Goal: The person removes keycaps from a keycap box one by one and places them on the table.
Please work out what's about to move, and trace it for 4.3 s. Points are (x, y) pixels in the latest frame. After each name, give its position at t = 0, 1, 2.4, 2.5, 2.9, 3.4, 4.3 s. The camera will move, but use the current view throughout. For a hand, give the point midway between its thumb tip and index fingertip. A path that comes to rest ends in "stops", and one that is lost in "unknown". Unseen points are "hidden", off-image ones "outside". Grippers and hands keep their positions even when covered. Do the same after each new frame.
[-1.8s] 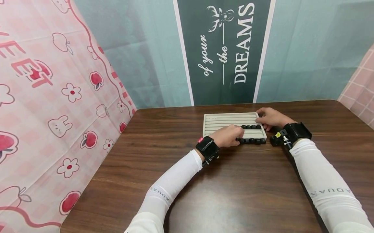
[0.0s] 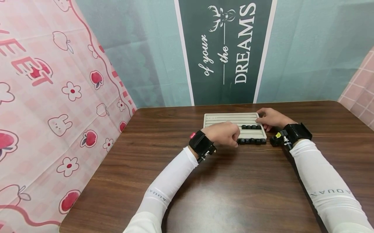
left hand: (239, 145) (245, 119) (253, 126) (251, 128) (249, 127) stops

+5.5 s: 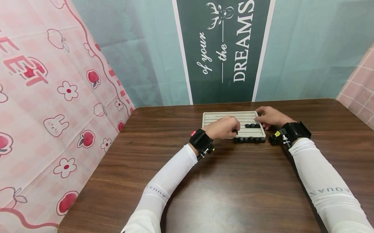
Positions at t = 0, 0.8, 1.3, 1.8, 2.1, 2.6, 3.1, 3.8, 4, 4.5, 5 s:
black keycap: (236, 131) (232, 137) (231, 138) stops
left hand: (240, 134) (239, 140) (238, 141) (237, 141) (238, 141) (237, 142) (236, 141) (239, 141) (239, 140) (233, 131) (231, 120)

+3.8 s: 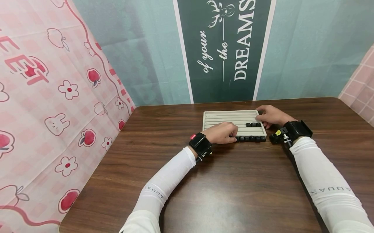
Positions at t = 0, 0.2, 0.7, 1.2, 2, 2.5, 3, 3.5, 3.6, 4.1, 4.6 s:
left hand: (240, 140) (240, 138) (233, 130) (232, 119) (243, 115) (254, 120) (256, 123) (253, 122) stops

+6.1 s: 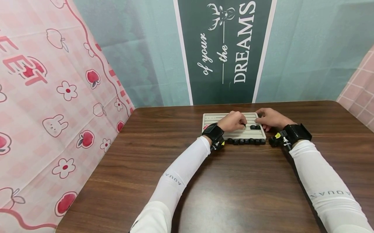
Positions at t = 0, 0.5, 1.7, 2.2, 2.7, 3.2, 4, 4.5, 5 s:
black keycap: (244, 126) (244, 124) (232, 125) (225, 129) (224, 135) (224, 137) stops
left hand: (252, 126) (251, 126) (239, 128) (232, 132) (231, 137) (232, 141) stops

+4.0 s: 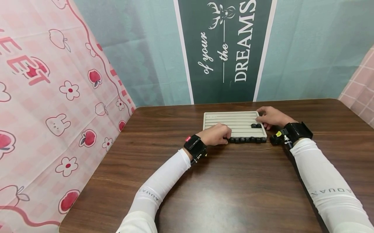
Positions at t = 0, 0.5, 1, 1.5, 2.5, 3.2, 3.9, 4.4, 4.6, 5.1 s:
left hand: (233, 142) (234, 141) (233, 140) (235, 140) (228, 114) (244, 107) (252, 114) (263, 122) (262, 125) (262, 127)

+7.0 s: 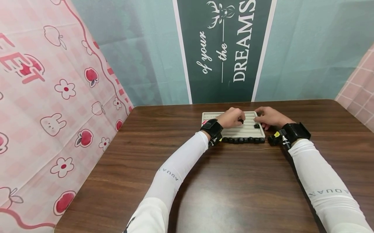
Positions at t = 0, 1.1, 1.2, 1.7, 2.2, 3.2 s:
black keycap: (241, 121) (234, 124) (233, 125) (226, 131) (221, 135) (220, 138)
left hand: (248, 122) (242, 127) (240, 128) (232, 134) (228, 137) (227, 142)

